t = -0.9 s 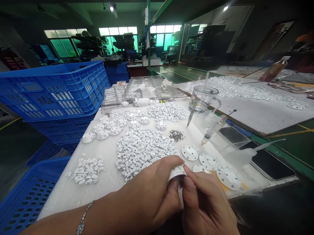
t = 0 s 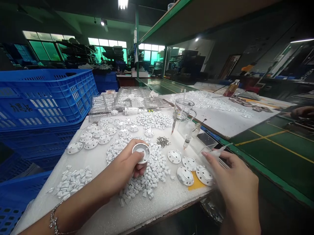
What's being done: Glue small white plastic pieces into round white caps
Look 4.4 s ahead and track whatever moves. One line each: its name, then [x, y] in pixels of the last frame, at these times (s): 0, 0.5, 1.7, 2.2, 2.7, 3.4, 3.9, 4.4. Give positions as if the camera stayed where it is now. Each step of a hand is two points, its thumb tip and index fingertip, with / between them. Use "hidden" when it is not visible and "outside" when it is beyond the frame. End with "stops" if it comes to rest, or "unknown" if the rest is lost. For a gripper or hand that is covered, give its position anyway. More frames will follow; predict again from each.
translucent glue squeeze bottle: [211, 157] [187, 163] hidden hidden [209, 151] [202, 153] stops
thin metal needle tool: hidden hidden hidden hidden hidden hidden [218, 115] [162, 151]
left hand: [144, 151]/[149, 151] [144, 152]/[146, 154] [139, 151]/[144, 150] [139, 151]/[144, 150] [139, 151]/[144, 152] [141, 151]/[145, 150] [141, 151]/[145, 151] [139, 154]/[144, 155]
right hand: [205, 150]/[215, 155] [183, 169]/[191, 149] unknown

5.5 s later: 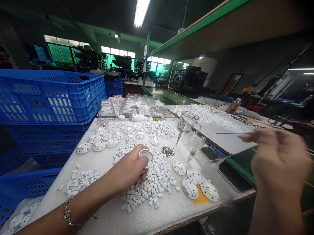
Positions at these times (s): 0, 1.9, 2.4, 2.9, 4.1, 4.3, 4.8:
round white cap: [146, 158] [167, 183] hidden hidden [159, 183] [157, 182] [158, 180]
left hand: [147, 157]/[150, 161] [125, 129]/[125, 131] [107, 163]/[101, 165] [95, 167]/[98, 171] [126, 161]/[124, 166] [139, 161]/[139, 163] [160, 181]/[160, 174]
right hand: [250, 128]/[243, 129] [169, 177]/[164, 175] unknown

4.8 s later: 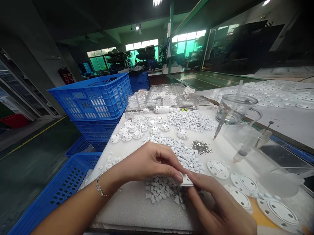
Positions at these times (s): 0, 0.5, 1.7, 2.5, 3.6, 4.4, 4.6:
round white cap: [184, 180] [186, 180] [192, 181] [193, 183] [188, 184] [193, 188] [192, 188]
left hand: [185, 182]/[187, 174] [186, 179]/[192, 175] [139, 136]/[136, 142] [147, 131]/[146, 133] [193, 177]/[190, 178] [201, 183]/[189, 184] [203, 181]/[192, 182]
right hand: [192, 184]/[186, 176] [195, 186]/[192, 178] [201, 184]/[199, 178] [202, 185]/[200, 179] [201, 187]/[194, 181] [203, 187]/[198, 184] [204, 188]/[199, 184]

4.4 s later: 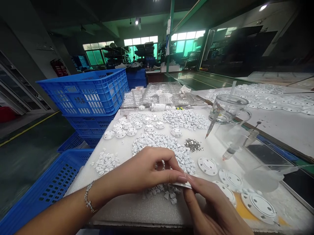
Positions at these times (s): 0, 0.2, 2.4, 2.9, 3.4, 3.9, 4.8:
round white cap: [182, 183] [181, 184] [172, 166] [171, 160] [159, 144] [162, 154] [162, 157]
translucent glue squeeze bottle: [265, 179] [265, 179] [265, 179] [285, 192] hidden [221, 196] [215, 187]
left hand: [190, 179]/[179, 180] [192, 177]/[182, 178] [170, 172]/[170, 165] [173, 165]/[167, 156] [165, 145]/[153, 139] [166, 155]/[156, 147] [165, 157]/[158, 150]
right hand: [192, 182]/[188, 180] [193, 183]/[189, 180] [271, 186]/[287, 181] unknown

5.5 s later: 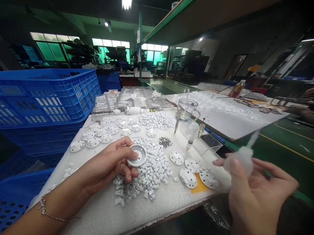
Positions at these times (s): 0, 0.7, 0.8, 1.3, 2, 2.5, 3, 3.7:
translucent glue squeeze bottle: [239, 163] [179, 153] [177, 152] [175, 151] [216, 152] [201, 157] stops
right hand: [223, 162]/[248, 158] [172, 142]/[187, 142] [170, 140]/[183, 141] [168, 140]/[181, 141] [217, 150]/[228, 149] [212, 153]/[223, 145] [256, 181]/[244, 167] [252, 180]/[242, 169]

